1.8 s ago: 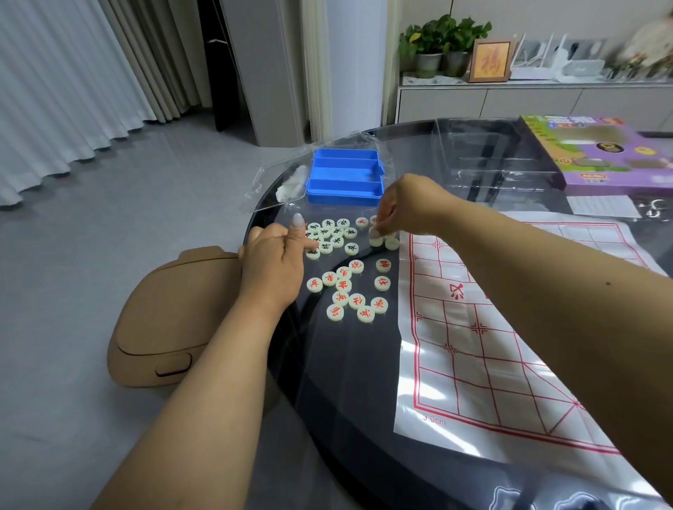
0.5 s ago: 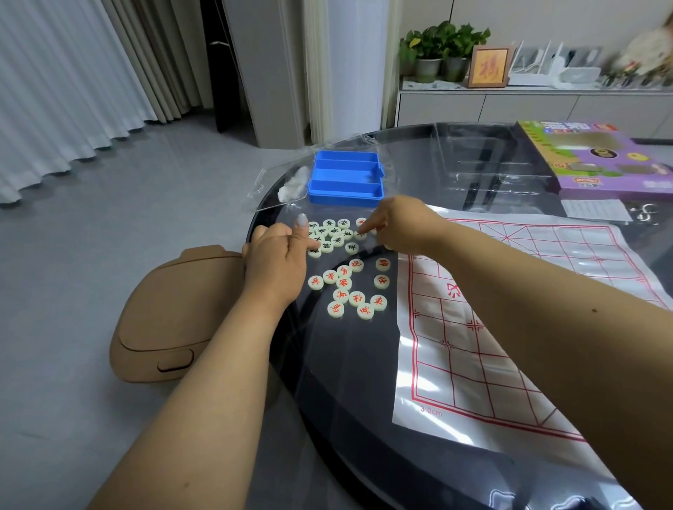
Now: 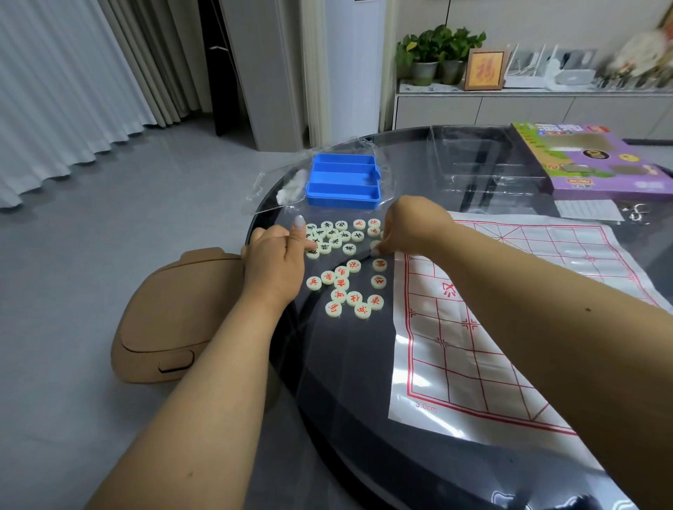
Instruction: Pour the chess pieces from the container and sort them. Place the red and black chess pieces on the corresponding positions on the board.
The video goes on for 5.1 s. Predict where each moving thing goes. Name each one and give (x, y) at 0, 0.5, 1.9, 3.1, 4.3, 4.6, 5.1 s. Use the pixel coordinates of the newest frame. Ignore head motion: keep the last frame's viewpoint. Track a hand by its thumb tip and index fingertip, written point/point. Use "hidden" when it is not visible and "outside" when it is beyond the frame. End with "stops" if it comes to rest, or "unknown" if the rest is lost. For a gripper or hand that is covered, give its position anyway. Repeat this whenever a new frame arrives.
red advisor chess piece: hidden hidden hidden hidden (352, 318) (347, 314) (531, 349)
red-marked chess piece: hidden hidden hidden hidden (318, 318) (314, 314) (488, 346)
red-marked chess piece: (333, 308) (333, 308) (333, 308) (333, 308) (334, 315) (330, 309) (504, 350)
left hand: (300, 215)/(316, 247) (298, 215)/(315, 245) (297, 240)/(317, 232) (337, 291)/(327, 281) (339, 314)/(329, 316) (331, 312)/(325, 310) (513, 350)/(496, 332)
right hand: (370, 251)/(392, 238) (371, 233)/(379, 239) (384, 222)/(355, 223) (371, 304)/(364, 283) (351, 323)/(348, 303) (347, 315)/(346, 299) (528, 355)/(516, 346)

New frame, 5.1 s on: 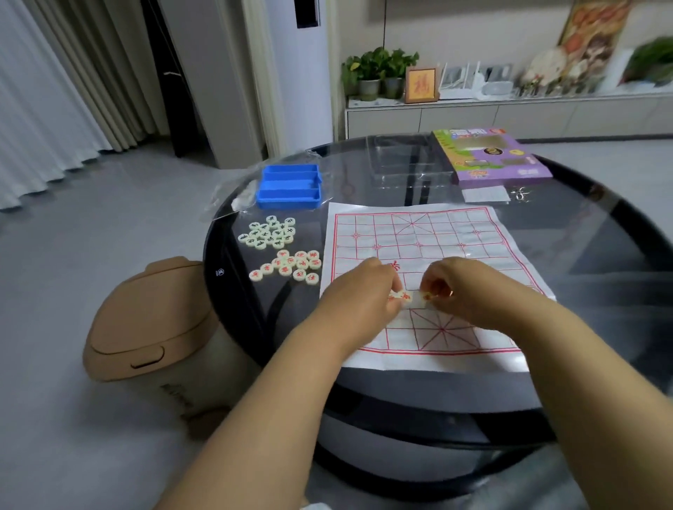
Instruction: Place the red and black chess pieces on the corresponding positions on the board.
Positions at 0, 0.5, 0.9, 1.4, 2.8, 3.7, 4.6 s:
red advisor chess piece: (442, 295) hidden hidden hidden hidden hidden (425, 295)
red advisor chess piece: (428, 297) hidden hidden hidden hidden hidden (410, 295)
red-marked chess piece: (394, 295) (366, 303) stops
red-marked chess piece: (406, 298) (380, 301) stops
red elephant chess piece: hidden hidden hidden hidden hidden (272, 275) (353, 292)
red-marked chess piece: hidden hidden hidden hidden hidden (284, 276) (362, 294)
red-marked chess piece: hidden hidden hidden (260, 273) hidden hidden (396, 313)
red-marked chess piece: hidden hidden hidden (269, 271) hidden hidden (411, 310)
red-marked chess piece: hidden hidden hidden (294, 278) hidden hidden (431, 310)
left hand: (410, 296)/(401, 286) (398, 296)/(389, 273) (271, 272)/(254, 254) (270, 270)/(263, 269) (306, 265)/(296, 251) (279, 277)/(276, 265) (370, 293)/(367, 284)
right hand: (426, 300)/(418, 296) (417, 294)/(411, 274) (308, 276)/(307, 256) (298, 277)/(303, 270) (343, 265)/(339, 250) (296, 283)/(297, 268) (401, 273)/(392, 264)

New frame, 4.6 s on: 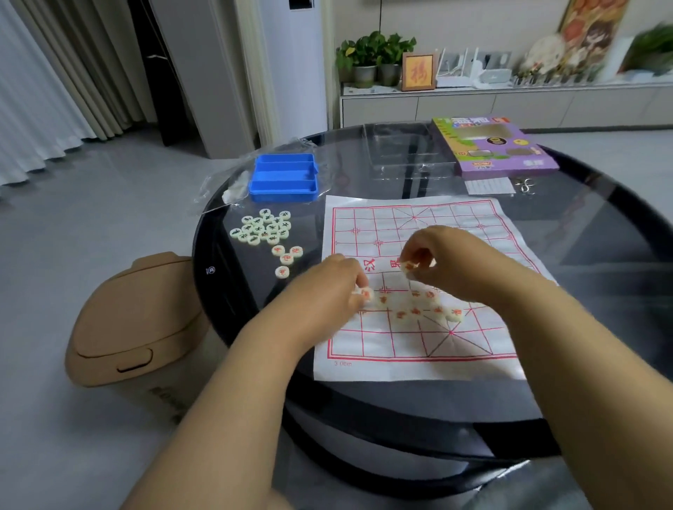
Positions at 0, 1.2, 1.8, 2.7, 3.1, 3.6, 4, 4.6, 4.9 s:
red soldier chess piece: hidden hidden hidden (295, 274) (321, 296) (355, 324) stops
red soldier chess piece: hidden hidden (263, 275) (304, 276) (359, 318) (371, 320) stops
red elephant chess piece: (355, 293) hidden hidden (380, 331) stops
red-marked chess piece: (365, 295) hidden hidden (395, 330) stops
red cannon chess piece: hidden hidden (282, 273) (374, 261) (418, 320) (418, 337) stops
red cannon chess piece: hidden hidden (293, 271) (385, 259) (406, 291) (435, 335) stops
red-marked chess piece: (421, 264) hidden hidden (456, 298) stops
left hand: (373, 294)/(369, 284) (290, 262)/(282, 236) (274, 279)/(267, 259) (309, 272)/(309, 270) (364, 319)/(371, 305) (348, 285)/(350, 273) (271, 244)/(252, 227) (279, 250)/(263, 239) (275, 254)/(267, 247)
right hand: (406, 272)/(396, 261) (295, 258)/(286, 242) (279, 272)/(277, 262) (374, 261)/(363, 253) (416, 319)/(399, 307) (376, 289)/(362, 272) (297, 236)/(289, 217) (279, 241)/(276, 222) (271, 245)/(268, 228)

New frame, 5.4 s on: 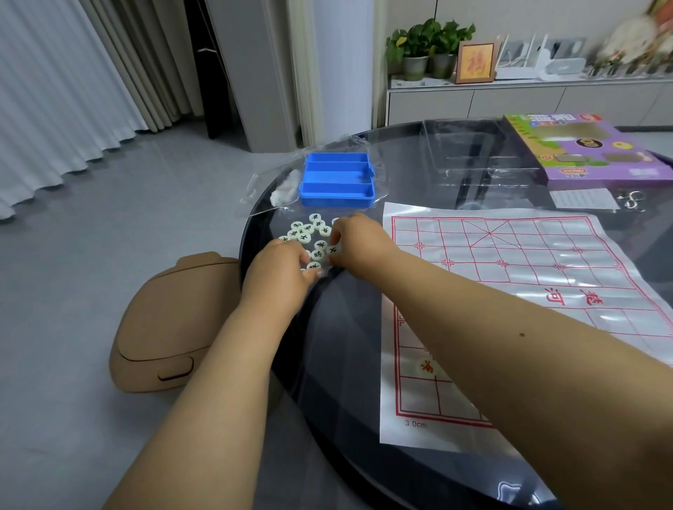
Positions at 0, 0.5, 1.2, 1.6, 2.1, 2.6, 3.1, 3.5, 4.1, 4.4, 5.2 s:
black-marked chess piece: (313, 266) (366, 241) (431, 254) (431, 254) (431, 254) (431, 254) (431, 254) (431, 254) (431, 254) (431, 254) hidden
black-marked chess piece: (332, 249) (386, 231) (461, 254) hidden hidden hidden hidden hidden hidden (461, 253) hidden
black-marked chess piece: hidden hidden hidden hidden hidden hidden (320, 259) (341, 247) (374, 228) (442, 225) hidden
left hand: (320, 268)/(306, 262) (375, 241)/(360, 235) (428, 248)/(415, 223) (324, 257)/(306, 242) (316, 256)/(309, 251) (319, 255)/(309, 249) (325, 257)/(318, 252) (328, 253)/(321, 250) (381, 224)/(370, 224) (455, 223)/(441, 217) (310, 231)/(295, 214)
right hand: (326, 254)/(336, 237) (384, 236)/(385, 231) (463, 250)/(464, 232) (365, 247)/(358, 224) (319, 250)/(317, 233) (327, 251)/(325, 237) (332, 256)/(329, 238) (344, 242)/(332, 230) (400, 221)/(392, 212) (489, 230)/(477, 223) (358, 223)/(348, 204)

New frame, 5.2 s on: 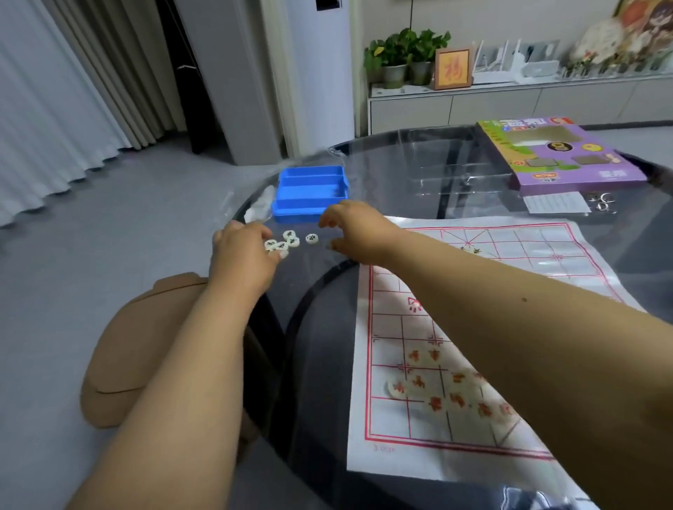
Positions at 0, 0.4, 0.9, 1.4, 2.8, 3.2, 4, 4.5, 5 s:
black-marked chess piece: hidden hidden hidden hidden hidden hidden (302, 251) (436, 224) (493, 241)
black-marked chess piece: hidden hidden hidden hidden hidden hidden (287, 255) (389, 229) (454, 240)
left hand: (282, 250)/(267, 233) (272, 259)/(265, 247) (274, 259)/(268, 256) (293, 242)/(287, 252) (311, 250)/(292, 236) (287, 259)/(280, 257) (287, 251)/(275, 256) (393, 223)/(379, 224) (458, 231)/(442, 226)
right hand: (330, 239)/(321, 220) (291, 249)/(287, 235) (299, 255)/(299, 244) (319, 251)/(316, 241) (337, 248)/(330, 225) (297, 240)/(267, 230) (304, 248)/(298, 235) (436, 226)/(432, 220) (502, 241)/(488, 232)

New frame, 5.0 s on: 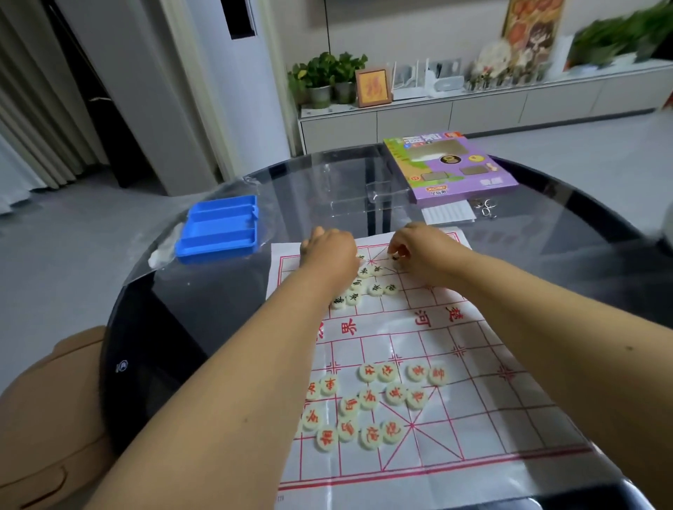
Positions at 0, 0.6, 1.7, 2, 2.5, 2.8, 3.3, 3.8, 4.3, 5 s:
red general chess piece: (437, 375) (437, 375) (437, 372) (428, 422) (422, 458) stops
left hand: (361, 251)/(349, 246) (333, 310)/(333, 301) (297, 388)/(305, 357) (295, 388)/(304, 357) (297, 389)/(301, 356) (296, 390)/(303, 357) (298, 392)/(302, 359) (283, 382)/(292, 354) (286, 369)/(297, 365) (285, 368)/(294, 364)
right hand: (401, 256)/(389, 248) (430, 312)/(410, 304) (429, 379)/(436, 365) (424, 434)/(421, 419) (420, 477)/(415, 453) (424, 464)/(422, 437) (454, 376)/(434, 367) (417, 361)/(401, 346) (386, 374)/(368, 356) (387, 366)/(378, 350)

